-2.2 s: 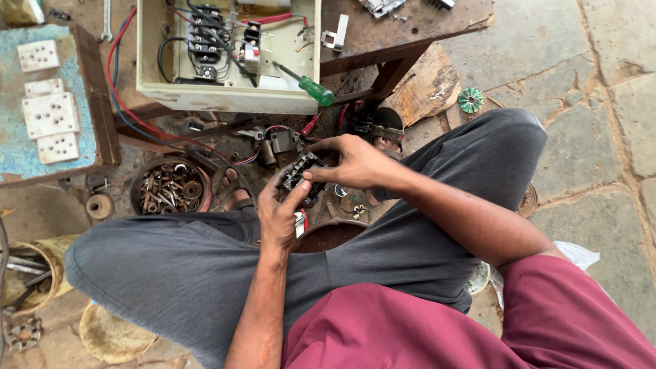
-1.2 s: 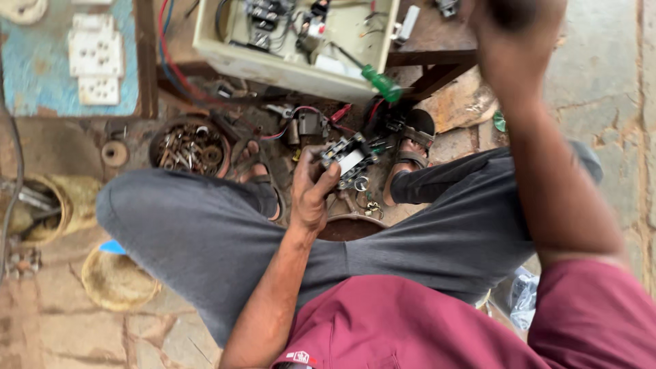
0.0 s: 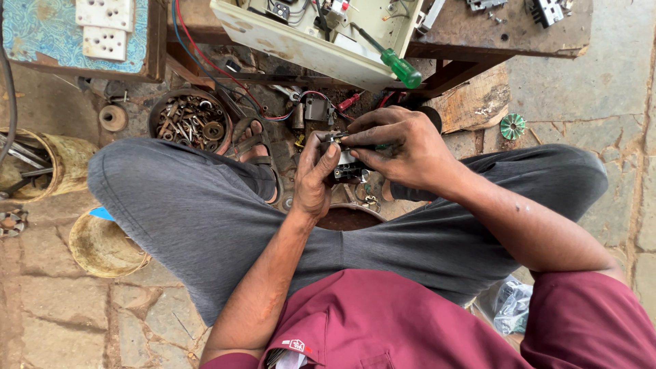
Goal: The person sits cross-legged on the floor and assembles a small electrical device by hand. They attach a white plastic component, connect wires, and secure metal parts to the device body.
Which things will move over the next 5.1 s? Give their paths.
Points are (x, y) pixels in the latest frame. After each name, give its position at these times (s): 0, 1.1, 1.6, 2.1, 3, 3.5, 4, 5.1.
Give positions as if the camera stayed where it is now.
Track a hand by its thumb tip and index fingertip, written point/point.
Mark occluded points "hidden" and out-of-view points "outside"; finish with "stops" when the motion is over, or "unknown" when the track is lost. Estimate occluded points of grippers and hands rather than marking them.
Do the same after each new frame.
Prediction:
black contactor body with metal terminals: (346, 159) (343, 160) (343, 161) (341, 163) (350, 159) (344, 151) (339, 147) (326, 147)
left hand: (332, 147)/(340, 143) (335, 147)/(343, 142) (335, 147)/(341, 145) (336, 148)/(342, 144) (322, 147)/(343, 137) (316, 142)/(341, 130) (312, 140)/(329, 127) (321, 152)/(321, 130)

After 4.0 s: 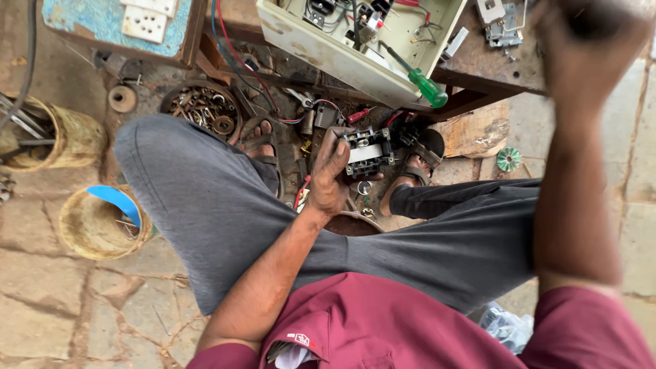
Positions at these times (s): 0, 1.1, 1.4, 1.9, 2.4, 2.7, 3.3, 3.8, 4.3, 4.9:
small metal contact clip: hidden hidden hidden hidden hidden hidden hidden hidden (415, 139) (383, 166)
left hand: (343, 142)/(357, 132) (353, 154)/(350, 134) (353, 155)/(351, 135) (353, 154)/(352, 135) (351, 154)/(349, 135) (354, 157)/(350, 135) (354, 156)/(351, 136) (333, 148)/(353, 138) (328, 142)/(348, 138) (348, 151)/(352, 142)
right hand: (525, 30)/(526, 26) (380, 176)/(371, 162) (380, 176)/(372, 162) (383, 173)/(372, 160) (381, 175)/(372, 160) (387, 175)/(370, 161) (389, 175)/(377, 164) (441, 132)/(420, 141) (431, 138)/(414, 131) (389, 170)/(387, 153)

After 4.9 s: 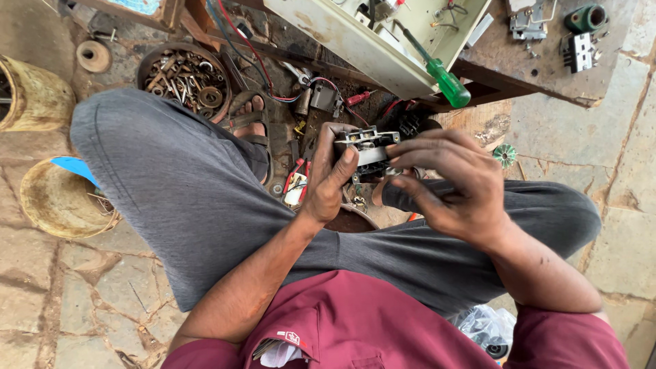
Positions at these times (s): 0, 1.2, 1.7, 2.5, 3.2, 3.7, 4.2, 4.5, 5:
small metal contact clip: (393, 172) (373, 169) (372, 169) hidden hidden hidden hidden hidden hidden
left hand: (353, 149)/(356, 137) (362, 159)/(357, 130) (363, 160)/(357, 132) (364, 159)/(358, 132) (359, 153)/(358, 132) (337, 138)/(356, 128) (349, 137)/(374, 127) (346, 138)/(371, 130) (345, 134)/(368, 128)
right hand: (398, 176)/(400, 158) (391, 183)/(387, 164) (389, 183)/(382, 164) (387, 185)/(379, 163) (386, 187)/(383, 153) (414, 175)/(413, 113) (553, 26)/(568, 31) (494, 43)/(508, 25) (497, 39)/(500, 13)

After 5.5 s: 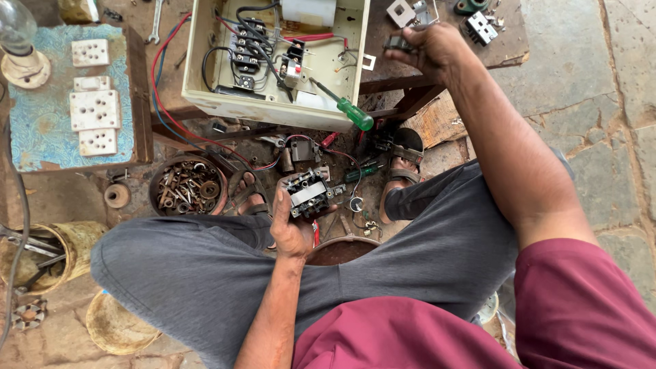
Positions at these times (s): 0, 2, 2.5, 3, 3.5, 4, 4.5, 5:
black contactor body with metal terminals: (306, 194) (303, 194) (289, 196) (269, 197) (275, 191) (295, 188) stops
white plastic coil with wire leads: (401, 12) hidden (526, 7) (453, 116) (325, 182) (313, 180) stops
left hand: (281, 191)/(301, 173) (274, 192)/(297, 172) (258, 197)/(279, 170) (238, 202)/(257, 181) (258, 192)/(266, 182) (290, 185)/(288, 175) (293, 179)/(294, 169) (292, 177)/(297, 171)

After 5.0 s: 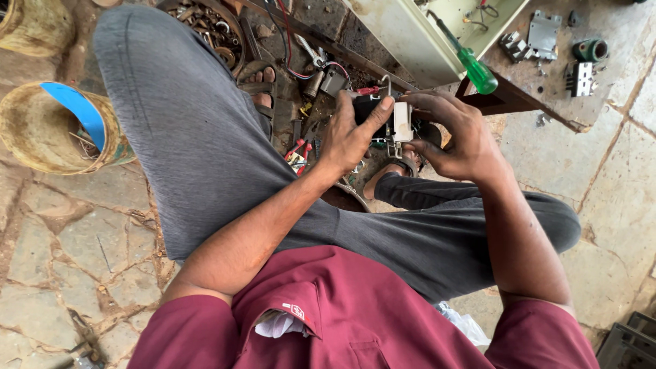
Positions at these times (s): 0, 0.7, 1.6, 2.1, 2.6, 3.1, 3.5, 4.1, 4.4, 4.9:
black contactor body with metal terminals: (375, 118) (377, 119) (383, 120) (382, 129) (380, 127) (379, 134) (375, 138) (372, 143) (364, 136) (378, 134)
white plastic coil with wire leads: (403, 122) (403, 123) (410, 134) (404, 141) (401, 151) (387, 142) (384, 133) (384, 134) (373, 125) (382, 114)
left hand: (384, 106)/(366, 106) (393, 108)/(365, 104) (406, 140)/(369, 93) (406, 166)/(368, 101) (396, 150)/(378, 94) (376, 140)/(386, 112) (373, 126)/(380, 123) (373, 115)/(383, 131) (364, 105)/(372, 128) (367, 104)/(380, 125)
right hand: (409, 145)/(409, 98) (405, 148)/(407, 97) (409, 159)/(413, 117) (407, 161)/(410, 134) (399, 178)/(394, 127) (391, 170)/(399, 117) (399, 160)/(395, 115) (396, 144)/(384, 118) (387, 127)/(380, 118) (399, 114)/(386, 109)

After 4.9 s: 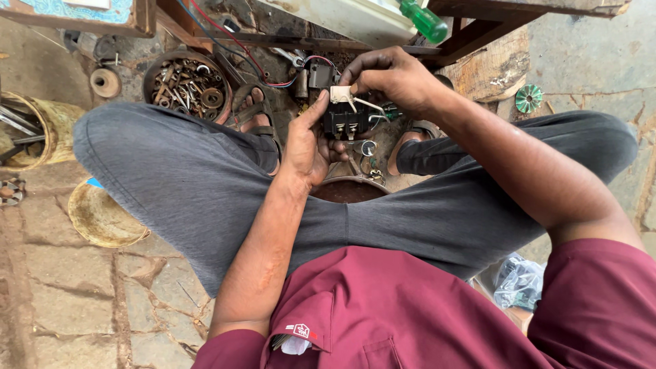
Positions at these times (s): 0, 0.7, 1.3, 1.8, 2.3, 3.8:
black contactor body with metal terminals: (345, 116) (341, 115) (336, 120) (321, 118) (316, 117) (332, 120)
white plastic coil with wire leads: (341, 94) (346, 98) (347, 103) (339, 110) (334, 120) (342, 139)
left hand: (319, 92)/(345, 105) (317, 93)/(345, 98) (325, 96)/(331, 108) (314, 102)/(321, 98) (310, 125)/(314, 89) (338, 149)/(323, 94)
right hand: (357, 87)/(344, 87) (353, 93)/(338, 90) (355, 106)/(346, 98) (351, 127)/(344, 109) (344, 151)/(347, 126) (358, 137)/(349, 99)

